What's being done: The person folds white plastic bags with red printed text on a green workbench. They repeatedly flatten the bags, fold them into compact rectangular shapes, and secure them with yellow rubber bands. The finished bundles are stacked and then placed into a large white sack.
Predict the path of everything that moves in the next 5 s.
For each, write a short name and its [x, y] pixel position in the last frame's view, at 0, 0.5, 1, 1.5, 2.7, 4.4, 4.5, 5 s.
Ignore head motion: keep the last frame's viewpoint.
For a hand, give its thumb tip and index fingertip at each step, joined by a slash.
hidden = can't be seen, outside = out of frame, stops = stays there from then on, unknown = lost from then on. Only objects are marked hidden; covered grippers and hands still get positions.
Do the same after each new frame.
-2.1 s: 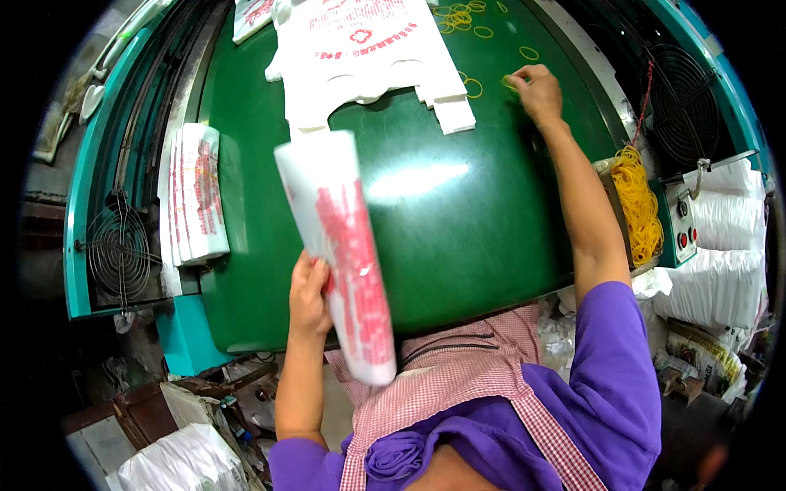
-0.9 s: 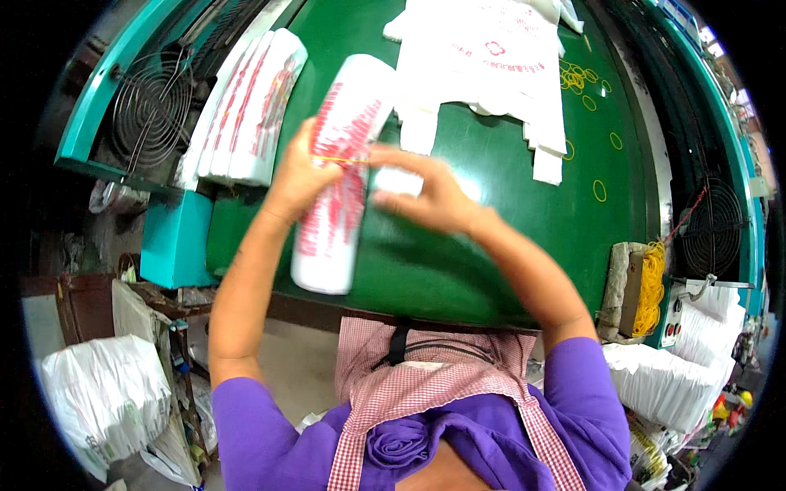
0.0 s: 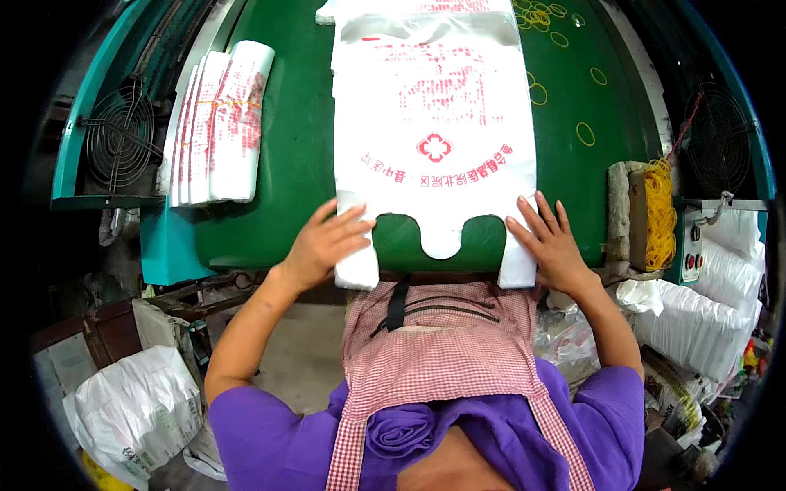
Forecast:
white bag bundle with red print: [434, 129] [438, 122] [430, 133] [437, 168] [449, 215] [266, 110] stops
white bag bundle with red print: [418, 6] [418, 6] [418, 6] [418, 6] [418, 6] [426, 55] [422, 110] [426, 136]
left hand: [350, 249]/[365, 239] [411, 223]/[437, 196] [433, 145]/[434, 125] [392, 214]/[417, 202] [441, 214]/[438, 174] [276, 168]/[282, 141] [347, 245]/[360, 207] [331, 253]/[351, 224]
right hand: [528, 262]/[509, 227] [456, 198]/[460, 182] [458, 217]/[460, 163] [524, 180]/[509, 159] [535, 144]/[544, 131] [428, 137]/[444, 124] [436, 200]/[444, 186] [461, 206]/[457, 146]

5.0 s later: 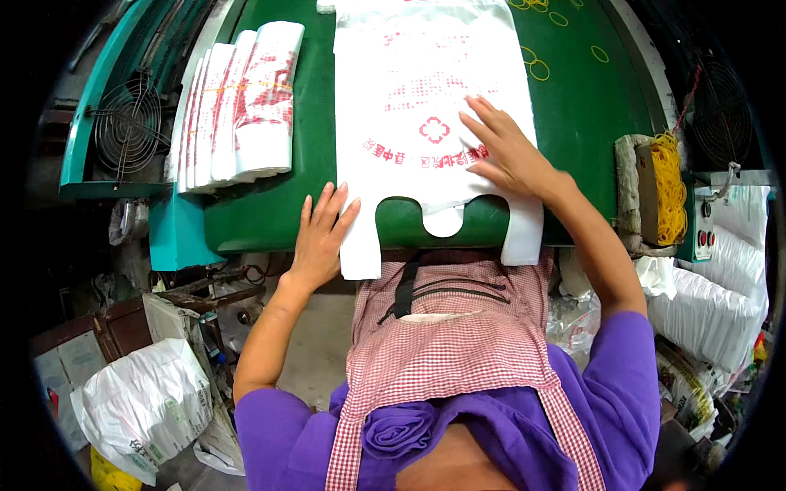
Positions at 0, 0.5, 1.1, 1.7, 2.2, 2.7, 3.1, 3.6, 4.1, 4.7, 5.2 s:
white bag bundle with red print: [432, 110] [446, 106] [434, 88] [450, 90] [445, 160] [446, 175] [442, 187] [461, 132] [390, 167] [295, 80] [294, 81]
white bag bundle with red print: hidden outside outside outside outside outside outside outside outside outside [416, 101]
yellow rubber band: [538, 70] [538, 70] [538, 70] [538, 70] [538, 70] [538, 70] [541, 69] [497, 110] [413, 195] [294, 71] [289, 57]
left hand: [340, 234]/[360, 203] [409, 152]/[407, 145] [404, 144]/[414, 134] [385, 148]/[415, 133] [382, 164]/[409, 151] [404, 217]/[417, 191] [438, 196]/[438, 155] [438, 135]/[445, 116] [381, 149]/[370, 133] [307, 128]/[302, 108] [355, 267]/[374, 215]
right hand: [471, 181]/[464, 122] [516, 201]/[503, 178] [461, 164]/[461, 117] [512, 162]/[493, 148] [497, 183]/[470, 173] [491, 232]/[499, 201] [526, 91]/[532, 79] [485, 127]/[478, 123] [467, 221]/[472, 213] [434, 53]/[437, 39] [508, 249]/[496, 188]

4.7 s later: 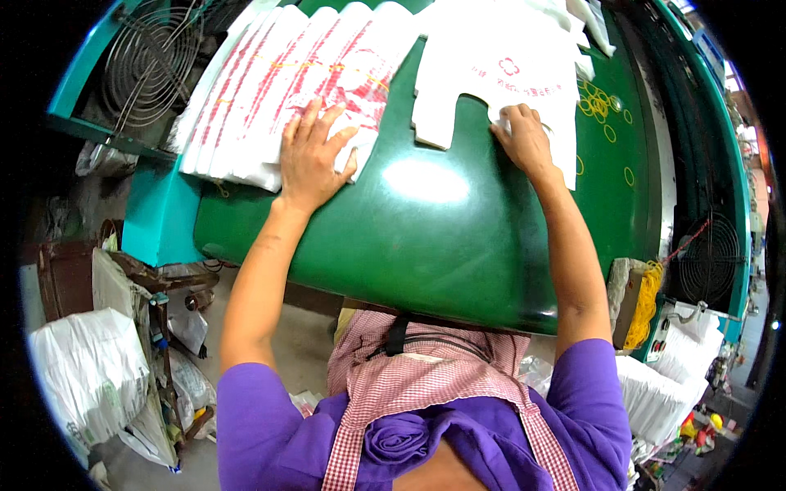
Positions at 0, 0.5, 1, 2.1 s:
white bag bundle with red print: [504, 61] [478, 177] [499, 163] [497, 163]
yellow rubber band: [365, 83] [364, 64] hidden hidden
left hand: [350, 151]/[355, 128] [353, 309]/[392, 268] [440, 201]/[432, 196] [440, 204]/[472, 186]
right hand: [496, 123]/[503, 110] [503, 327]/[514, 277] [509, 263]/[506, 248] [475, 271]/[497, 232]

